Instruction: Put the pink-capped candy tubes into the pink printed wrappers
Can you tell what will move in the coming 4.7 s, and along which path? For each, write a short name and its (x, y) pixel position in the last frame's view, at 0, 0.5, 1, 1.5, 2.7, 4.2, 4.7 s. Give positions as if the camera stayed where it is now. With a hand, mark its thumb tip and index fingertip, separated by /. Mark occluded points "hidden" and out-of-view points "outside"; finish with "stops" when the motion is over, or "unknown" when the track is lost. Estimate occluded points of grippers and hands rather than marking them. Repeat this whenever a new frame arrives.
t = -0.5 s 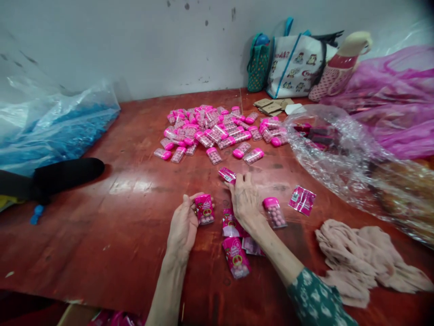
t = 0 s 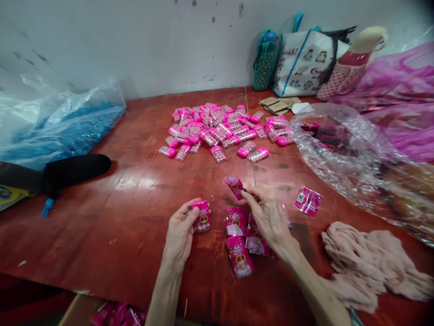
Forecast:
candy tube in pink printed wrapper: (201, 216) (194, 223) (186, 229) stops
pink printed wrapper: (235, 187) (237, 213) (249, 226) (251, 237) hidden (268, 226) (268, 228)
left hand: (199, 207)/(201, 199) (202, 222)/(196, 210) (250, 218)/(246, 214) (235, 208)/(247, 220) (294, 251)/(284, 227) (264, 224)/(261, 226) (261, 227)/(255, 224)
right hand: (245, 192)/(242, 197) (249, 220)/(248, 235) (258, 231)/(254, 234) unknown

